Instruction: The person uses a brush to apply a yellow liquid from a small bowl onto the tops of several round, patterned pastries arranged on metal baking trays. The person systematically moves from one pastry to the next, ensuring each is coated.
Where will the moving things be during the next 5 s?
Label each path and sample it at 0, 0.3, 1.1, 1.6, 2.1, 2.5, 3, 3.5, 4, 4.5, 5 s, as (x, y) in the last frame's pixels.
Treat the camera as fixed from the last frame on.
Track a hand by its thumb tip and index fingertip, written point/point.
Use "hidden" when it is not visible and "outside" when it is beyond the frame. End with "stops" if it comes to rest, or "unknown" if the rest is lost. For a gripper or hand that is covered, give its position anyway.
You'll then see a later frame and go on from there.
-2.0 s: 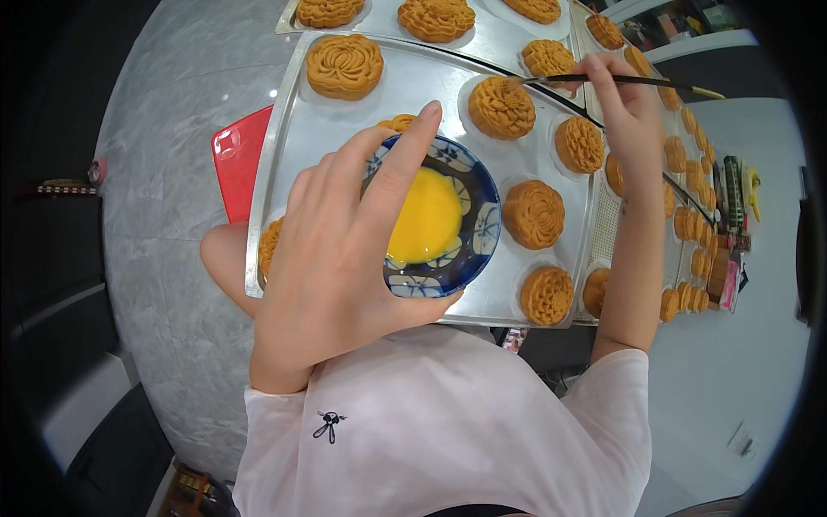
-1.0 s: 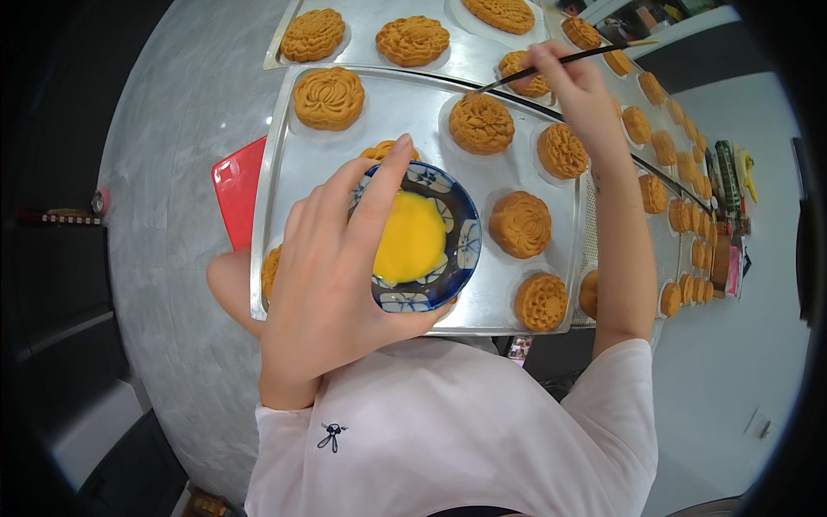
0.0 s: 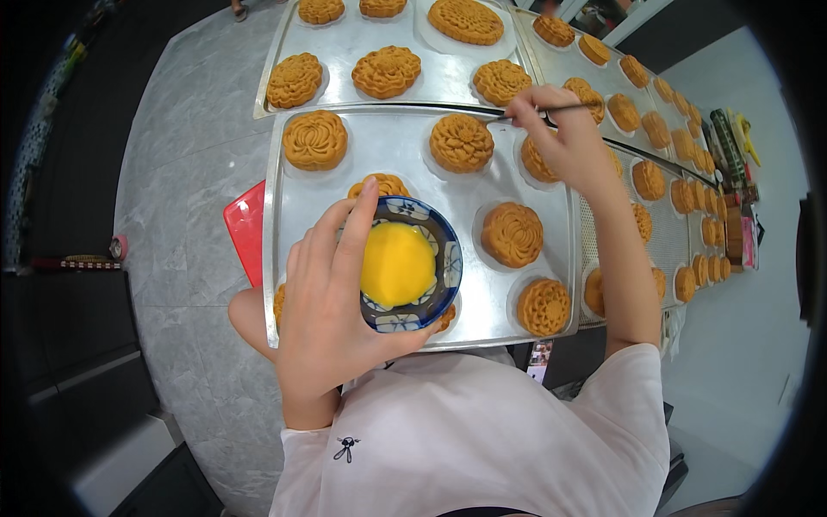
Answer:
small blue patterned bowl: (398, 265) (396, 265) (387, 262) (381, 255) (390, 255) (391, 259) (391, 253) (391, 251) (387, 255) (384, 258) (380, 258)
thin black-handled brush: (545, 110) (562, 106) (569, 138) (541, 161) (560, 137) (564, 144) (561, 147) (547, 162) (546, 150) (572, 182) (604, 220)
left hand: (430, 317)/(375, 184) (429, 318)/(369, 185) (412, 318)/(351, 186) (414, 310)/(348, 181) (419, 308)/(353, 179) stops
right hand: (518, 103)/(517, 108) (532, 102)/(535, 108) (526, 132)/(531, 130) (502, 158)/(510, 159) (521, 140)/(523, 139) (526, 138)/(530, 138) (521, 143)/(524, 146) (508, 162)/(511, 160) (514, 151)/(517, 150) (543, 179)/(545, 186) (590, 201)/(580, 209)

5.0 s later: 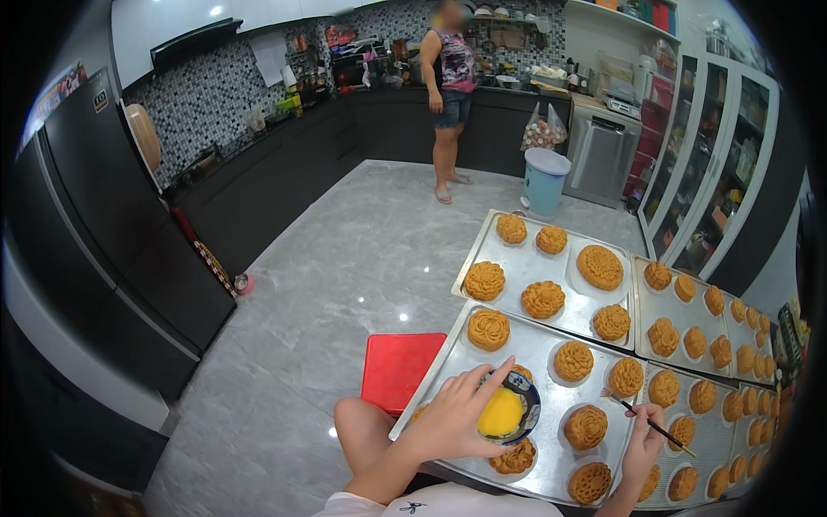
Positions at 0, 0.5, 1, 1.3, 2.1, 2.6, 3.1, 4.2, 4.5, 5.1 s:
small blue patterned bowl: (503, 407) (500, 402) (487, 390) (490, 396) (492, 398) (494, 398) (491, 398) (509, 413) (507, 413) (504, 406)
thin black-handled brush: (650, 423) (647, 427) (646, 429) (641, 428) (641, 427) (640, 426) (639, 427) (592, 440) (598, 438) (601, 428)
left hand: (509, 447)/(511, 358) (507, 441)/(497, 345) (494, 427)/(471, 329) (495, 434)/(479, 337) (498, 437)/(488, 342) (498, 438)/(489, 341) (495, 437)/(487, 342) (506, 454)/(515, 359) (505, 454)/(509, 359) (504, 447)/(504, 353)
right hand: (643, 409)/(635, 416) (638, 415)/(633, 421) (636, 417)/(631, 422) (632, 417)/(628, 422) (630, 418)/(627, 422) (627, 415)/(624, 420) (626, 417)/(624, 421) (556, 425)/(558, 428) (562, 424)/(565, 424) (578, 416)/(573, 424)

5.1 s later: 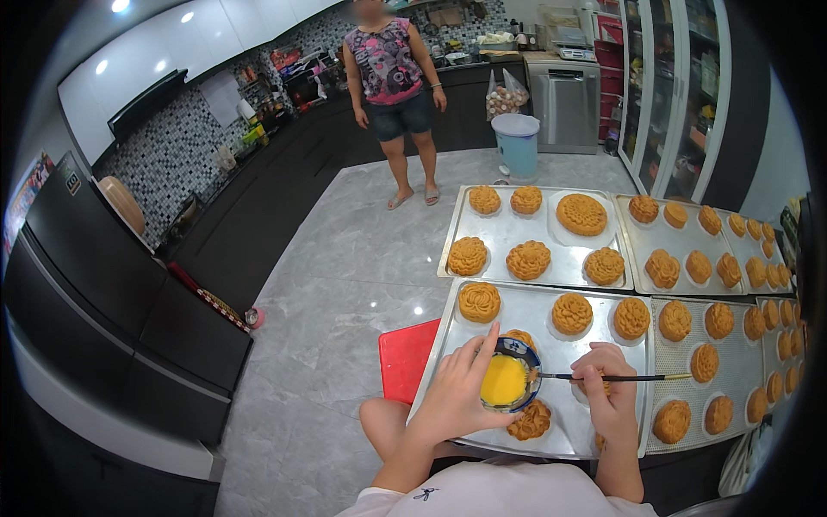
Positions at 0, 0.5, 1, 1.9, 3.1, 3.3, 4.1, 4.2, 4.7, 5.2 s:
thin black-handled brush: (607, 377) (608, 377) (598, 378) (598, 380) (604, 374) (601, 379) (609, 374) (620, 362) (652, 302) (638, 284)
right hand: (580, 370)/(578, 378) (581, 369)/(578, 378) (577, 371)/(575, 381) (573, 373)/(571, 382) (583, 370)/(578, 371) (583, 370)/(579, 379) (597, 364)/(588, 373) (617, 351)/(604, 360) (646, 289)/(636, 298) (629, 274)/(622, 289)

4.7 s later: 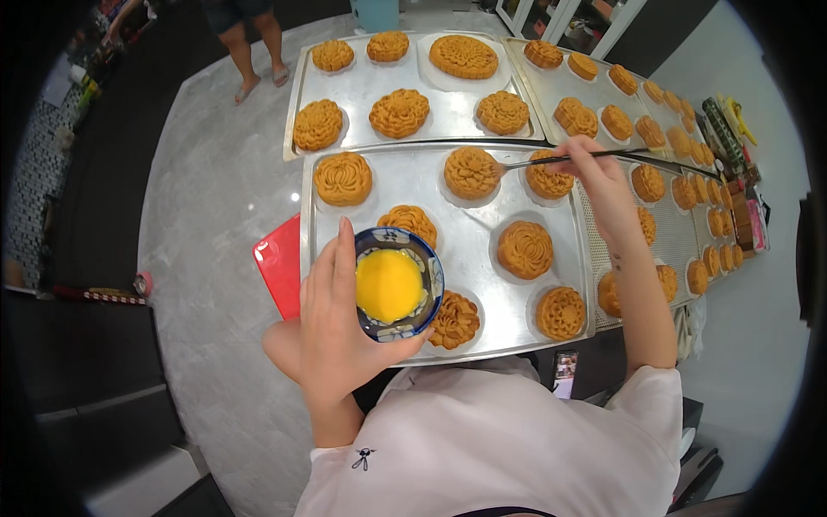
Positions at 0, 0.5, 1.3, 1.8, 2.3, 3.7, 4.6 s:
small blue patterned bowl: (389, 284) (388, 281) (391, 283) (387, 282) (390, 282) (429, 271) (443, 271)
thin black-handled brush: (579, 156) (556, 134) (563, 131) (554, 137) (551, 151) (564, 128) (564, 127)
left hand: (421, 321)/(341, 216) (423, 326)/(344, 220) (419, 328)/(348, 220) (416, 328)/(343, 220) (419, 328)/(345, 219) (458, 322)/(402, 205) (465, 323)/(423, 206)
right hand: (570, 140)/(556, 150) (542, 121)/(533, 139) (528, 137)/(526, 146) (522, 138)/(526, 143) (517, 152)/(521, 153) (515, 138)/(517, 142) (512, 139)/(514, 146)

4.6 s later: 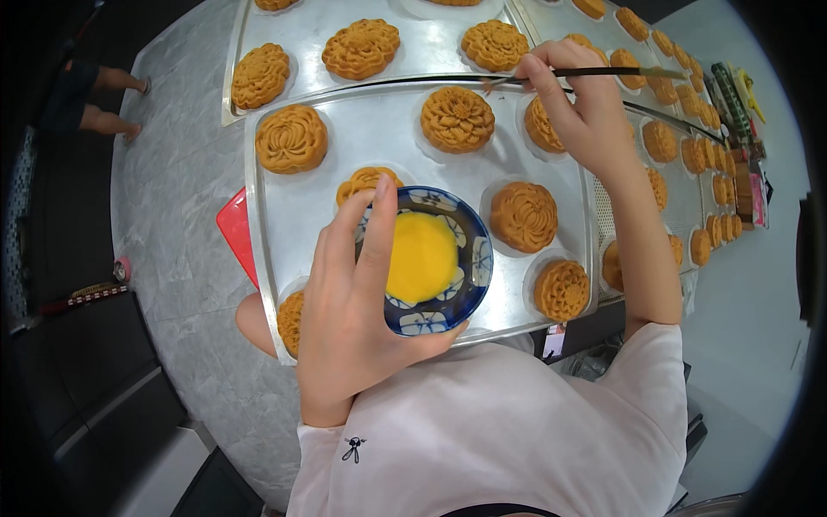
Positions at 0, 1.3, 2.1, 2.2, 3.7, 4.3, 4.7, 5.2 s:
thin black-handled brush: (585, 72) (534, 56) (622, 187) (623, 216) (563, 44) (564, 69) (565, 88) (587, 89)
left hand: (451, 316)/(389, 180) (449, 316)/(389, 178) (457, 311)/(404, 171) (458, 311)/(405, 170) (451, 311)/(379, 181) stops
right hand: (513, 81)/(515, 89) (464, 71)/(475, 76) (555, 188)/(551, 203) (533, 213)/(538, 217) (524, 39)/(515, 59) (502, 72)/(503, 78) (506, 94)/(507, 101) (533, 98)/(533, 96)

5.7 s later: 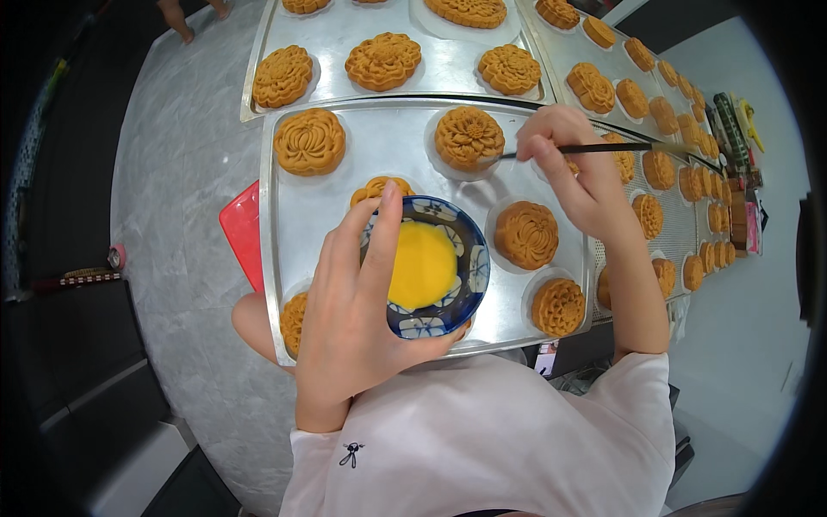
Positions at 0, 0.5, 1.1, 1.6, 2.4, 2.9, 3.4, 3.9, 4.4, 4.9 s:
small blue patterned bowl: (420, 268) (420, 269) (419, 270) (416, 270) (418, 271) (412, 270) (420, 272) (429, 273) (457, 267) (463, 262)
thin black-handled brush: (583, 149) (584, 115) (547, 58) (539, 59) (536, 52) (496, 74) (557, 73) (587, 105) (636, 267) (646, 262)
left hand: (442, 322)/(389, 179) (449, 321)/(395, 184) (450, 324)/(387, 189) (448, 325)/(379, 191) (447, 323)/(376, 189) (444, 322)/(376, 189) (449, 323)/(383, 191) (453, 325)/(396, 191) (468, 325)/(443, 178) (473, 319)/(456, 173)
right hand: (532, 139)/(533, 137) (536, 109)/(535, 119) (521, 49)/(518, 67) (515, 49)/(509, 71) (492, 52)/(499, 64) (464, 78)/(476, 90) (507, 81)/(514, 92) (533, 113)/(537, 120) (572, 250)/(571, 249) (610, 251)/(597, 261)

